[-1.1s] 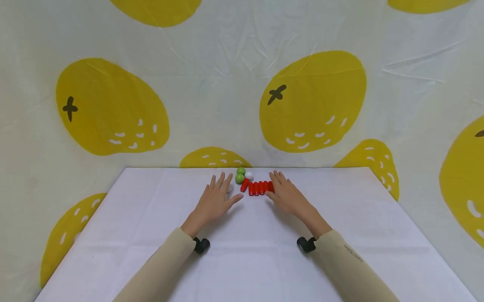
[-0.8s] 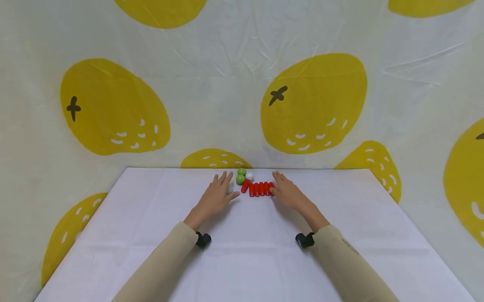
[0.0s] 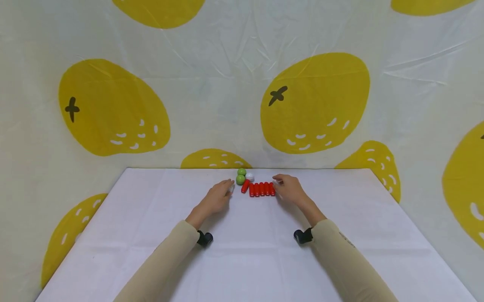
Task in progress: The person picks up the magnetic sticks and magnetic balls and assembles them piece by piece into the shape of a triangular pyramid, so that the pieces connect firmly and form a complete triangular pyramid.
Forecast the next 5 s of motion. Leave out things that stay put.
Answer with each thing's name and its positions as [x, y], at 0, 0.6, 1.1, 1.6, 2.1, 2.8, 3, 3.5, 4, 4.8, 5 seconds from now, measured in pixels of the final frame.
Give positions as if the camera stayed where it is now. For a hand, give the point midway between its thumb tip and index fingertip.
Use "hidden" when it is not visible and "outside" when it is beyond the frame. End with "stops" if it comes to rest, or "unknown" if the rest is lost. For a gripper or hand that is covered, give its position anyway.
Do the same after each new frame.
white magnetic ball: [230, 188] [229, 189] [228, 189] [225, 190] [230, 198] [234, 216] [233, 219] [237, 226] [235, 231] stops
red magnetic stick: [272, 189] [271, 188] [274, 186] [278, 186] [277, 193] [272, 207] [270, 213] [264, 224] [256, 228] [249, 234] [249, 234]
left hand: [237, 188] [235, 189] [233, 190] [233, 190] [239, 199] [243, 216] [242, 219] [244, 226] [243, 230] [240, 234] [240, 234]
right hand: [279, 182] [277, 185] [278, 186] [280, 186] [280, 193] [277, 209] [273, 215] [268, 225] [261, 229] [251, 236] [252, 236]

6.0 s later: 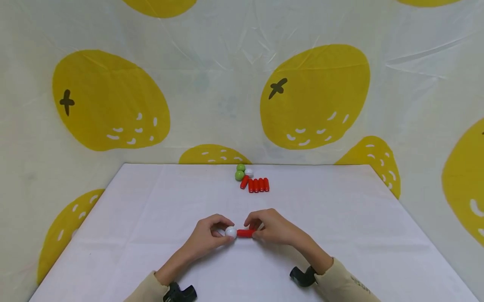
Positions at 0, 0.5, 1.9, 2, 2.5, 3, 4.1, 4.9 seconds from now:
right hand: [254, 232] [256, 224] [260, 171] [258, 171] [252, 174] [252, 178] [253, 174] [253, 180]

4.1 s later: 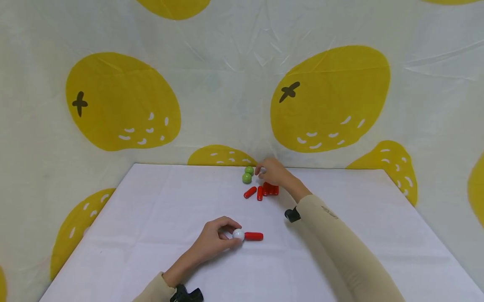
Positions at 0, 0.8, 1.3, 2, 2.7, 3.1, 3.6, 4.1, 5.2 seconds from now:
white magnetic ball: [262, 172] [263, 179] [265, 189] [270, 209] [267, 222] [266, 225] stops
right hand: [261, 177] [261, 185] [265, 195] [270, 217] [268, 229] [267, 230] stops

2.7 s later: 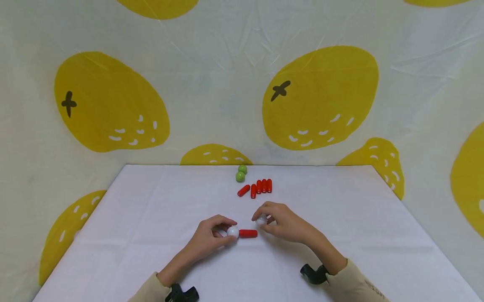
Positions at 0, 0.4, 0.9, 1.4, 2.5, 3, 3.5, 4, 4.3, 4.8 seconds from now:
white magnetic ball: [261, 220] [260, 222] [258, 224] [259, 224] [259, 225] [261, 224] [262, 228] stops

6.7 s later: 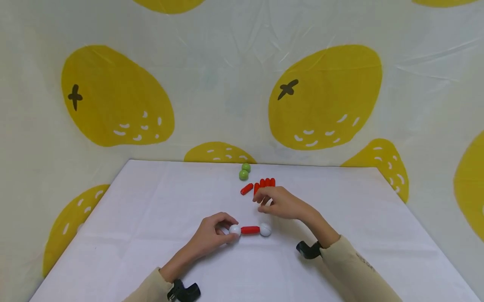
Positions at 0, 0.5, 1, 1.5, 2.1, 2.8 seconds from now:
right hand: [261, 208] [253, 200] [251, 198] [250, 199] [248, 200] [233, 204]

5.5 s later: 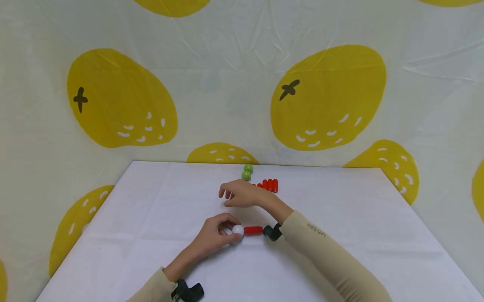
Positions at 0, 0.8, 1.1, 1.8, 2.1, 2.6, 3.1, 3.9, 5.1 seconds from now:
red magnetic stick: [251, 187] [251, 187] [250, 188] [249, 187] [254, 191] [264, 200] [266, 207] [263, 214] [262, 216]
right hand: [227, 203] [257, 186] [254, 189] [255, 187] [261, 189] [270, 198] [268, 201] [263, 209] [264, 213]

